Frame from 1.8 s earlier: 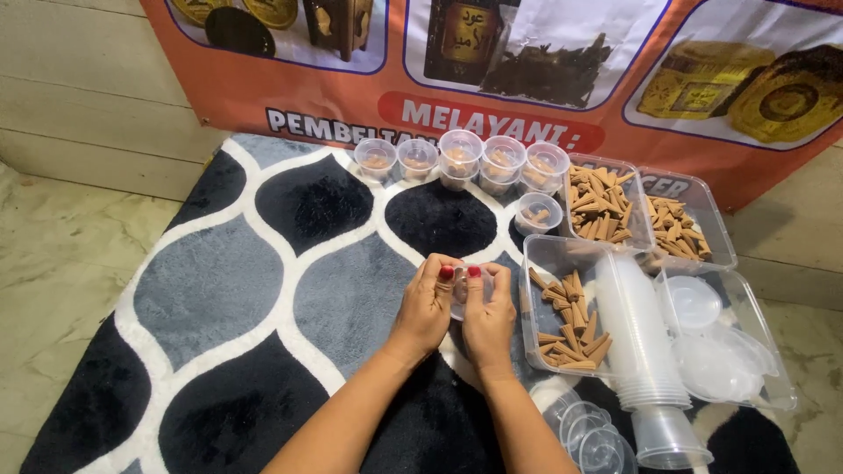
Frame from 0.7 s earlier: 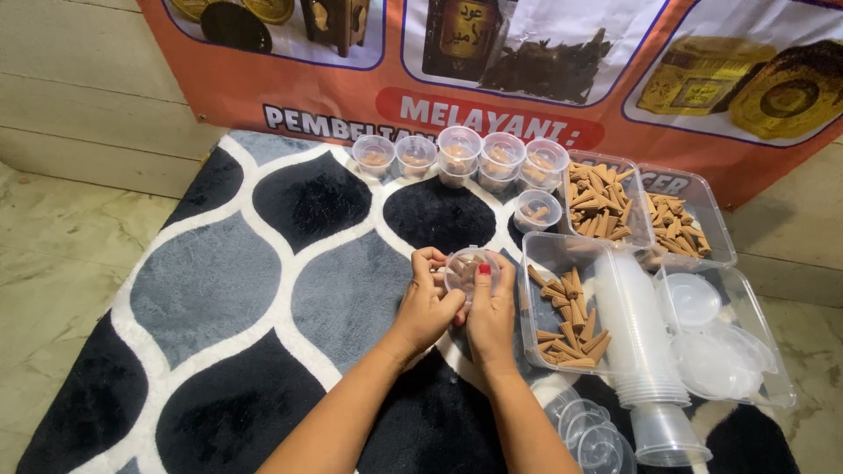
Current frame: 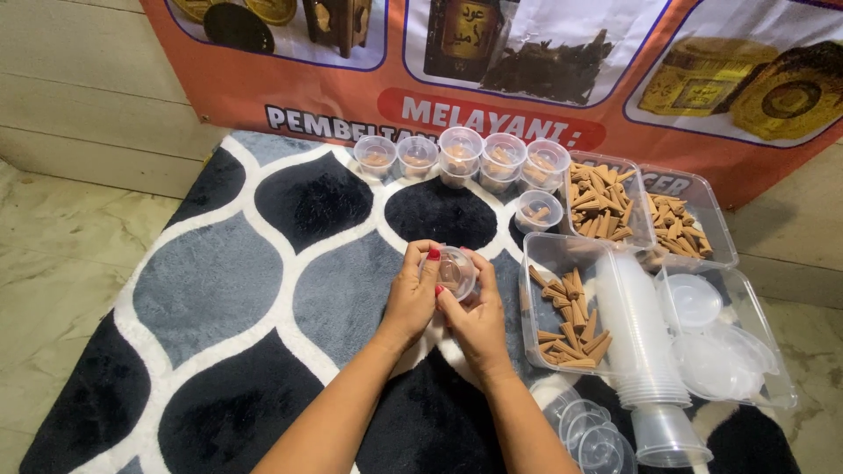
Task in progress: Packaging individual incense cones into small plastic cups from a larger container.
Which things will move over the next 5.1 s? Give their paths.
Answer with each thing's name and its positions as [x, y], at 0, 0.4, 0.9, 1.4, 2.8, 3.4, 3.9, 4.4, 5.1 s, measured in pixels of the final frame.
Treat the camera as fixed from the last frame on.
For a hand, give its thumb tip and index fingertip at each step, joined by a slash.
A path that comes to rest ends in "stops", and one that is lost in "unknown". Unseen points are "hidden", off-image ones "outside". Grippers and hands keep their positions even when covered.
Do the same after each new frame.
left hand: [436, 251]/[442, 249] [453, 287]/[439, 259] [447, 266]/[449, 252] [455, 280]/[442, 251] [443, 267]/[445, 257] [446, 272]/[455, 253] [447, 266]/[457, 251] [448, 266]/[451, 254] [448, 267]/[459, 253]
right hand: [441, 288]/[463, 253] [470, 271]/[486, 261] [467, 273]/[479, 274] [469, 269]/[482, 258] [468, 270]/[482, 275] [457, 278]/[469, 259] [466, 272]/[479, 280] [461, 275]/[477, 255] [467, 271]/[471, 267]

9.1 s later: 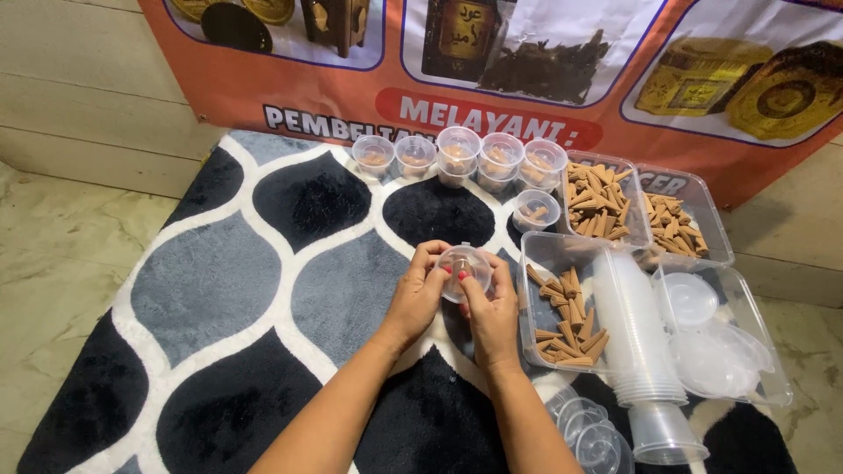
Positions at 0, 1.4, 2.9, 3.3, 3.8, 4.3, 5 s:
left hand: [446, 274]/[452, 252] [447, 258]/[449, 254] [447, 271]/[454, 238] [449, 257]/[461, 252] [444, 271]/[438, 248] [440, 259]/[449, 247] [439, 263]/[451, 245]
right hand: [464, 274]/[474, 260] [478, 262]/[467, 250] [480, 265]/[486, 264] [453, 285]/[460, 262] [488, 267]/[478, 258] [459, 285]/[470, 264] [450, 283]/[475, 255]

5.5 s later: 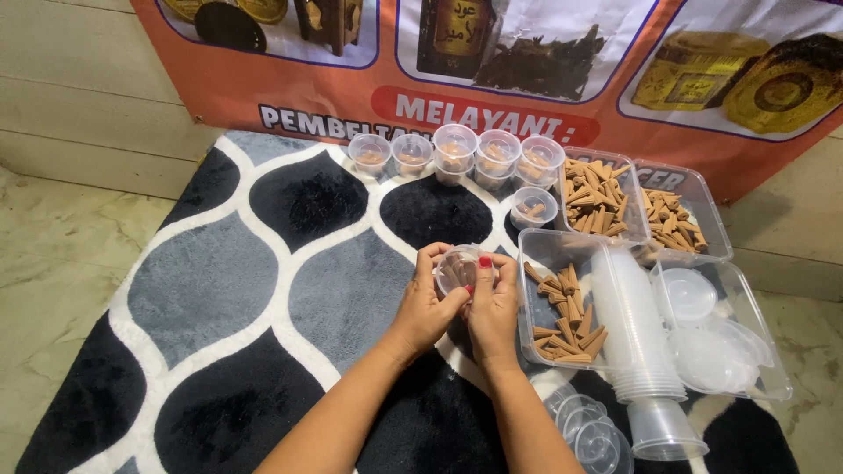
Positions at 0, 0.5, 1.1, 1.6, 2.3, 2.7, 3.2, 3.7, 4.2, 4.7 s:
lidded plastic cup of incense cones: [460, 273] [445, 271] [457, 264] [455, 267] [418, 227] [401, 162] [403, 143] [411, 138] stops
left hand: [463, 296]/[451, 251] [442, 261]/[442, 246] [446, 268]/[437, 249] [455, 270]/[448, 239] [431, 249]/[395, 208] [413, 183]/[380, 146] [405, 162]/[380, 152] [389, 171]/[397, 153] [389, 179]/[393, 151] [625, 295]/[607, 305]
right hand: [487, 259]/[480, 260] [462, 267]/[460, 255] [482, 261]/[480, 266] [464, 269]/[470, 261] [472, 261]/[465, 260] [460, 268]/[454, 264] [456, 267]/[453, 264] [453, 271]/[449, 269] [452, 272]/[447, 272] [459, 280]/[453, 272]

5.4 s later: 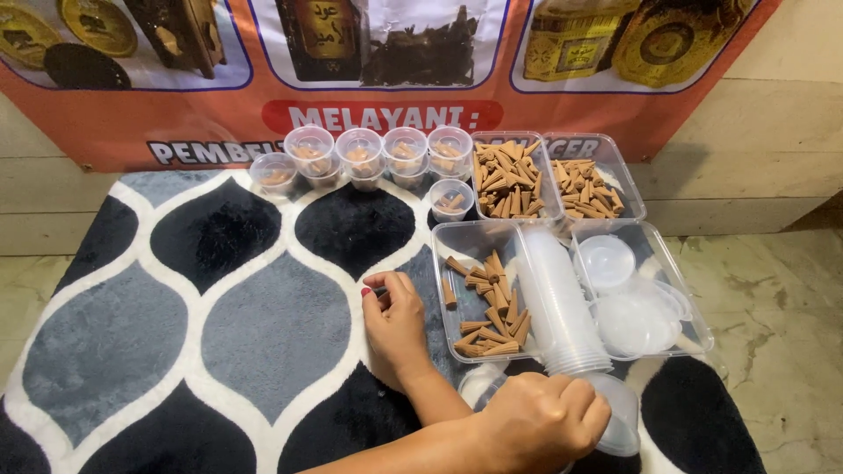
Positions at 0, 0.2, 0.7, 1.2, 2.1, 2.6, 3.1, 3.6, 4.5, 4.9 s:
clear plastic cup: [609, 413] [616, 430] [325, 263] [419, 370] [430, 335] [401, 305] [384, 284] [416, 313] [392, 285] [394, 285]
clear plastic cup: [609, 421] [612, 440] [335, 267] [410, 389] [420, 351] [408, 378] stops
brown incense cone: hidden hidden hidden hidden hidden hidden [479, 286] [393, 313] [373, 304] [375, 303]
left hand: [582, 397]/[573, 421] [573, 411]/[567, 424] [296, 265]/[294, 258] [392, 358]/[391, 358] [401, 319]/[407, 318] [367, 290]/[365, 297] [347, 304]/[383, 259] [403, 361]/[408, 287] [388, 323]/[379, 260] [389, 325]/[380, 260]
right hand: [370, 293]/[365, 292] [369, 295]/[364, 295] [359, 310]/[357, 307] [428, 357]/[420, 375] [512, 311]/[490, 299] [483, 320]/[480, 313] [486, 288]/[490, 287] [403, 314]/[406, 321] [517, 332]/[496, 329] [523, 331]/[499, 323]

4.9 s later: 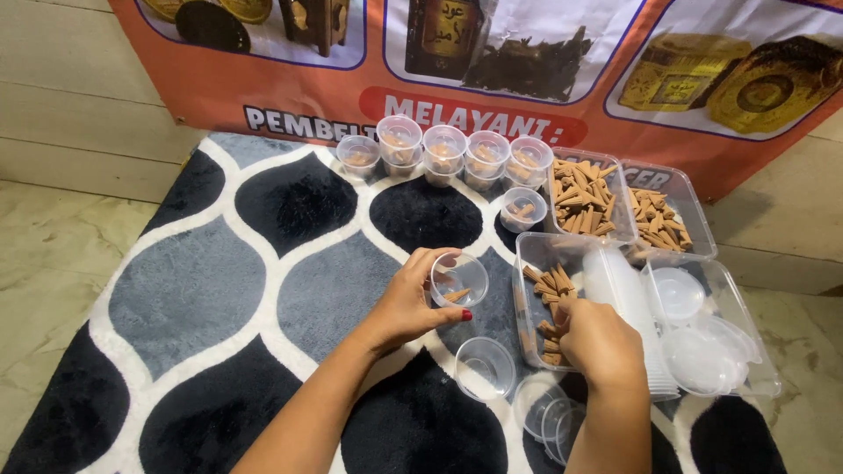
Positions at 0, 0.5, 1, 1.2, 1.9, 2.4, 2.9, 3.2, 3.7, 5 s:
brown incense cone: hidden hidden [521, 278] [467, 295] [458, 295] [455, 290] [459, 298] stops
brown incense cone: hidden hidden hidden hidden hidden hidden [535, 267] [461, 287] [451, 293] [452, 294]
left hand: [469, 318]/[465, 255] [471, 321]/[468, 258] [473, 330]/[474, 261] [469, 329]/[474, 269] [465, 327]/[467, 263] [464, 322]/[463, 258] [463, 329]/[469, 267] stops
right hand: [588, 347]/[562, 336] [578, 349]/[550, 349] [535, 303]/[518, 300] [484, 320]/[467, 317] [539, 306]/[509, 308] [568, 336]/[535, 328] [547, 299]/[530, 288] [478, 316]/[470, 313] [521, 293]/[504, 289] [502, 307]/[497, 306]

